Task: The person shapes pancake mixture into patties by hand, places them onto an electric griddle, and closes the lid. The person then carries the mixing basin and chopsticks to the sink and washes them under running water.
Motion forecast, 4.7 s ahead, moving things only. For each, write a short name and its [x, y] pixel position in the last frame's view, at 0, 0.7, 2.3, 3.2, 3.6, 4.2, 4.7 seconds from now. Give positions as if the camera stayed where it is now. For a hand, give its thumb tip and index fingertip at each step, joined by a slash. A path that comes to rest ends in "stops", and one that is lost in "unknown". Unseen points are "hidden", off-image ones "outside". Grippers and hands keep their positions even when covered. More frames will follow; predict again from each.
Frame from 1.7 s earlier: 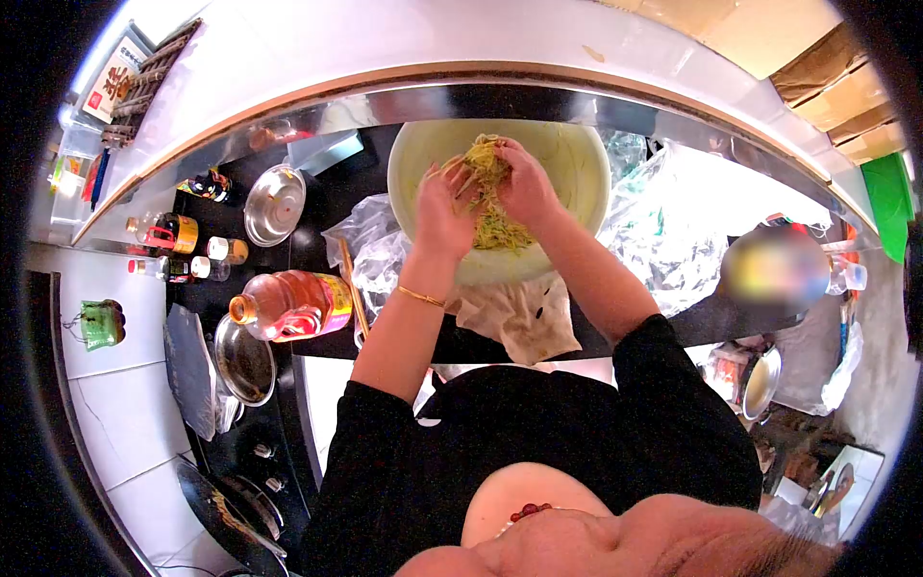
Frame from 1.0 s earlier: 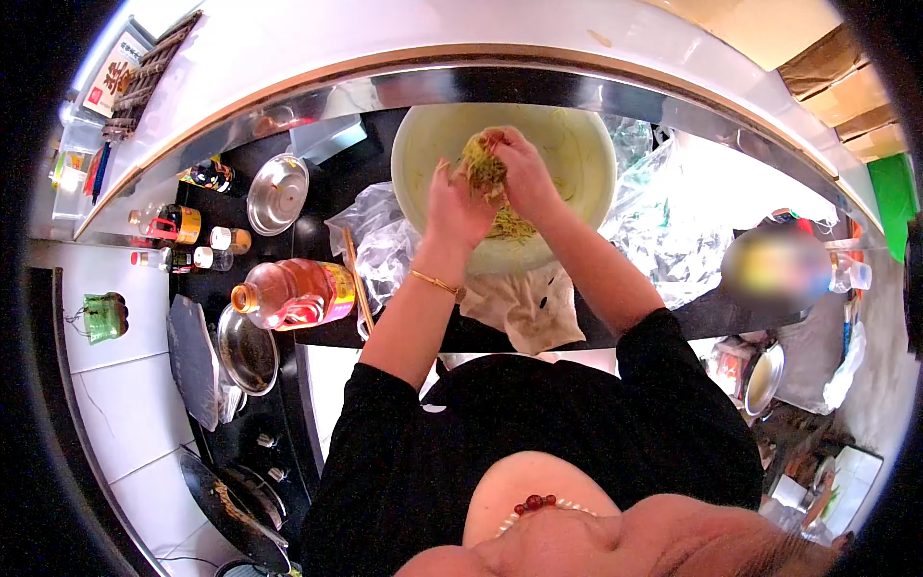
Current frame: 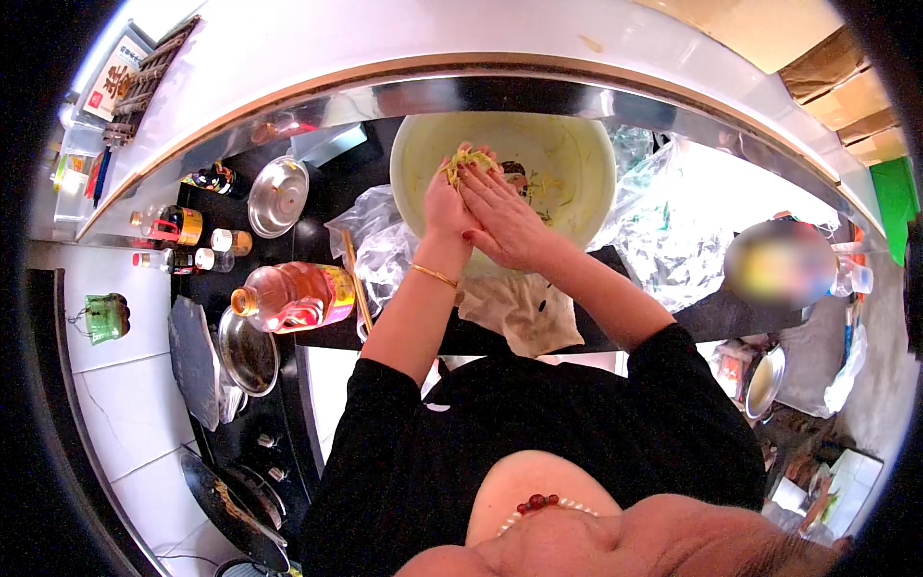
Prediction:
shredded vegetable patty: [469, 167] [464, 167] [459, 180] outside outside outside outside
left hand: [446, 161]/[470, 150] [445, 160]/[468, 147] [449, 188]/[471, 162] outside outside outside outside
right hand: [467, 230]/[460, 178] [468, 215]/[463, 168] [460, 197]/[462, 154] [506, 275]/[488, 245] [370, 429]/[357, 396] [328, 459]/[315, 427] [309, 435]/[299, 414]

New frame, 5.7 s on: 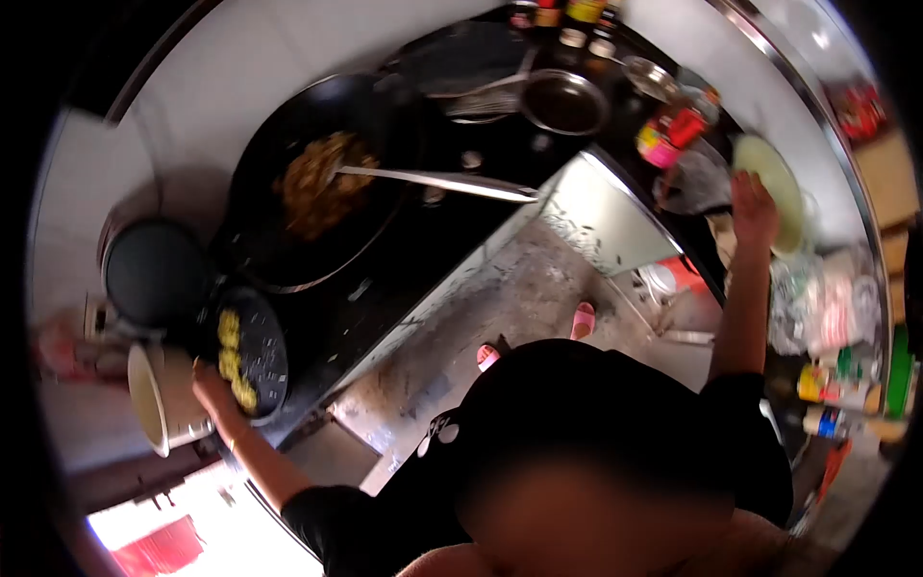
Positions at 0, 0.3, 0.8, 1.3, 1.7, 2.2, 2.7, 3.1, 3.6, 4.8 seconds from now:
shredded vegetable patty: hidden hidden hidden [752, 204] [752, 198] [757, 183] [757, 176] [761, 178] [764, 180] [769, 181]
left hand: [211, 369]/[206, 365] [233, 231]/[226, 201] [778, 167]/[771, 165] [749, 196]/[745, 205] [755, 187]/[757, 195] [759, 167]/[762, 173] [758, 160]/[762, 165] [762, 163]/[766, 168] stops
right hand: [764, 189]/[752, 174] [790, 191]/[781, 179] [769, 219]/[767, 220] [760, 199]/[756, 205] [756, 198]/[753, 197] [750, 212]/[749, 207] [774, 205]/[771, 201] [785, 204]/[783, 199] [789, 202]/[786, 196] [780, 183]/[777, 174]

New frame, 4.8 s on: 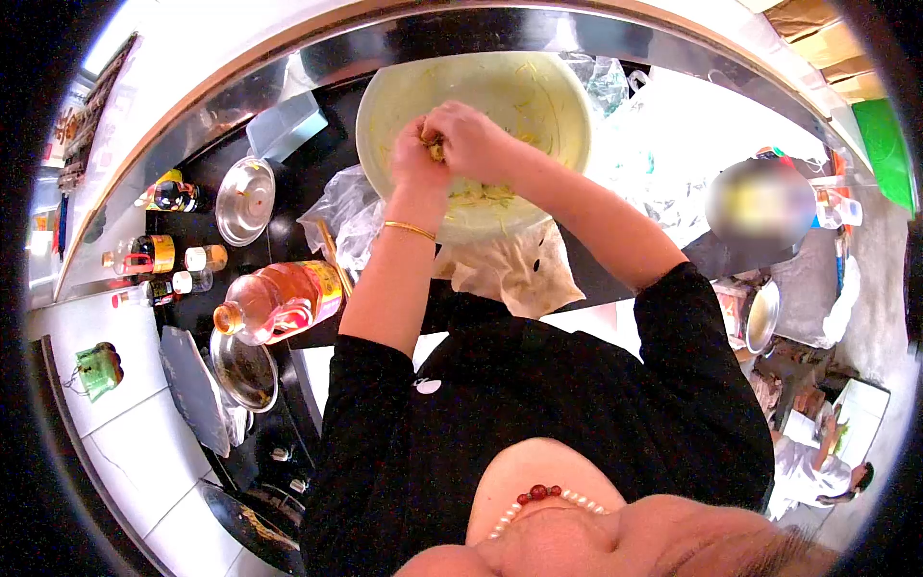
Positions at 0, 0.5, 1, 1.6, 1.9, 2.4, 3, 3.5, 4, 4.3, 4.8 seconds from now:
shredded vegetable patty: [436, 149] [449, 141] [427, 158] [448, 160] [452, 156] [453, 153] [462, 160] [491, 146] [510, 137] [484, 157] [494, 149]
clump of shredded vegetable mixture: hidden hidden [498, 158] [498, 158] [508, 176] [506, 196] [509, 200] stops
left hand: [417, 120]/[428, 118] [425, 118]/[441, 115] [412, 142]/[422, 137] [431, 143]/[439, 140] [433, 140]/[441, 137] [435, 135]/[447, 130] [450, 127]/[472, 123] [457, 128]/[483, 118] [471, 134]/[503, 121] [466, 138]/[484, 128] [462, 135]/[495, 117]
right hand: [447, 141]/[429, 133] [465, 120]/[444, 118] [473, 65]/[470, 54] [557, 178]/[555, 173] [541, 219]/[536, 214] [522, 201]/[506, 193] [473, 167]/[462, 149] [501, 134]/[492, 120] [508, 133]/[501, 122] [494, 143]/[477, 125] [505, 135]/[487, 118]

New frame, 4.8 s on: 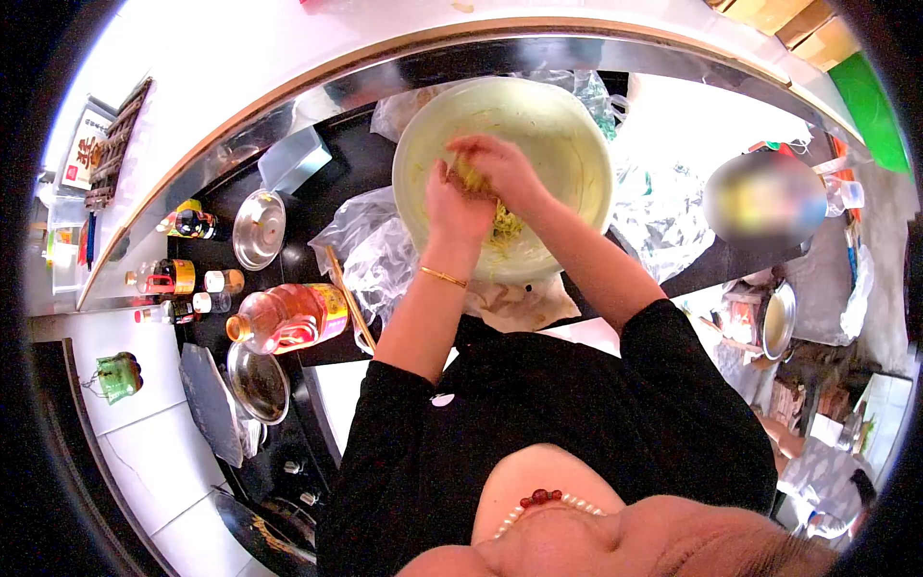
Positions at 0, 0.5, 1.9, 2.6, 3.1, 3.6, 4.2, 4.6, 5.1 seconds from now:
shredded vegetable patty: [470, 172] [479, 168] hidden [343, 331] outside outside outside stops
left hand: [442, 161]/[471, 142] [444, 156]/[471, 142] [436, 170]/[448, 139] [302, 322]/[321, 291] outside outside outside stops
right hand: [476, 158]/[460, 144] [484, 144]/[466, 137] [449, 203]/[435, 150] [425, 198]/[392, 177] [334, 459]/[318, 446] [327, 508]/[321, 496] [334, 517]/[325, 503] [331, 514]/[323, 497] [336, 511]/[325, 495]

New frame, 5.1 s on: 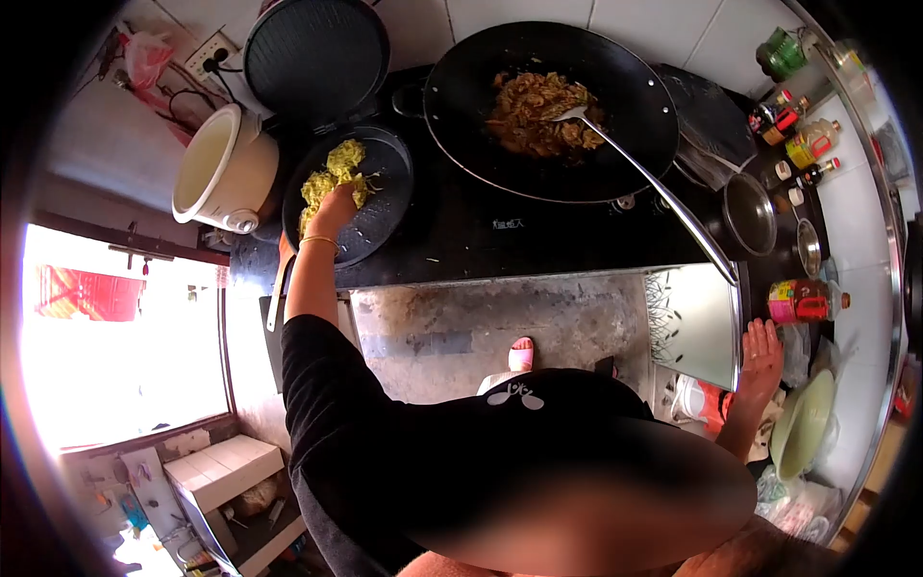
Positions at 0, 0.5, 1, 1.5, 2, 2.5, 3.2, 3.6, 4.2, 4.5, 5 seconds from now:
clump of shredded vegetable mixture: [781, 422] [781, 422] [781, 422] [781, 422] [781, 422] [781, 422] [781, 422] [785, 415] [801, 413] [807, 405] [822, 410]
left hand: [344, 198]/[352, 184] [327, 159]/[334, 153] [842, 287]/[847, 275] [833, 417]/[830, 418] [839, 410]/[832, 418] [817, 378]/[823, 368] [819, 383]/[816, 381] [822, 374]/[822, 368] [841, 389]/[848, 382] stops
right hand: [779, 344]/[769, 322] [797, 373]/[793, 349] [833, 433]/[833, 420] [819, 431]/[822, 426] [823, 429]/[823, 425] [796, 424]/[796, 426] [814, 398]/[816, 395] [796, 415]/[796, 408] [814, 419]/[819, 412] [804, 405]/[807, 398] [815, 400]/[817, 394]

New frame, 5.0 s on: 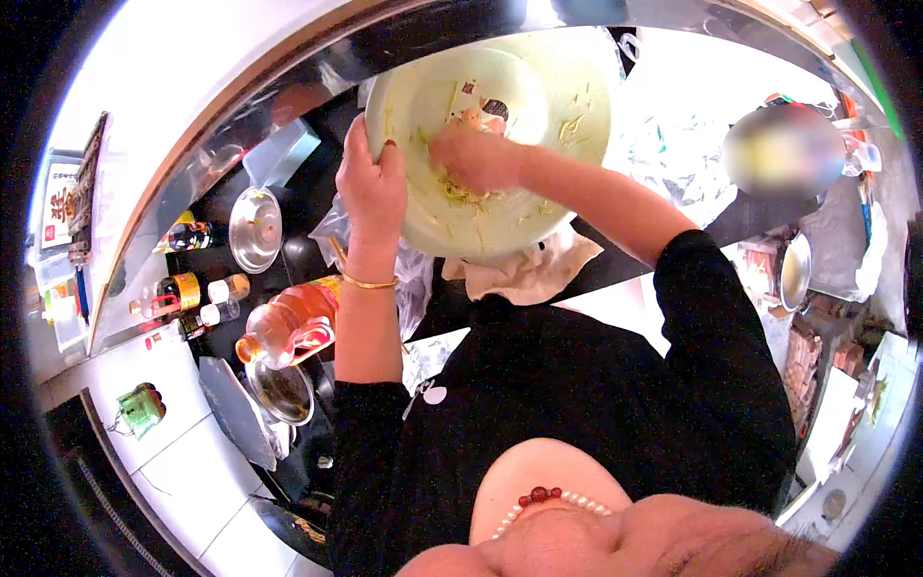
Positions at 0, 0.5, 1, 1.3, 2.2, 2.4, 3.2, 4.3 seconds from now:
pale green mixing basin: [487, 141] [496, 133] [496, 131] [498, 128] [513, 128] [512, 126] [515, 120] [513, 128]
clump of shredded vegetable mixture: [456, 182] [497, 170] [497, 170] [497, 170] [497, 170] [497, 170] [491, 156] [527, 102]
left hand: [386, 144]/[369, 114] [391, 139]/[373, 111] [389, 136]/[372, 107] [392, 138]/[374, 109] [413, 138]/[396, 105] [412, 135]/[394, 102] [423, 126]/[402, 93] [426, 125]/[397, 102]
right hand: [449, 161]/[438, 155] [475, 129]/[477, 121] [496, 136]/[498, 131] [511, 143]/[508, 138] [524, 168]/[521, 160] [525, 105]/[520, 91] [482, 153]/[507, 145] [519, 107]/[524, 107]

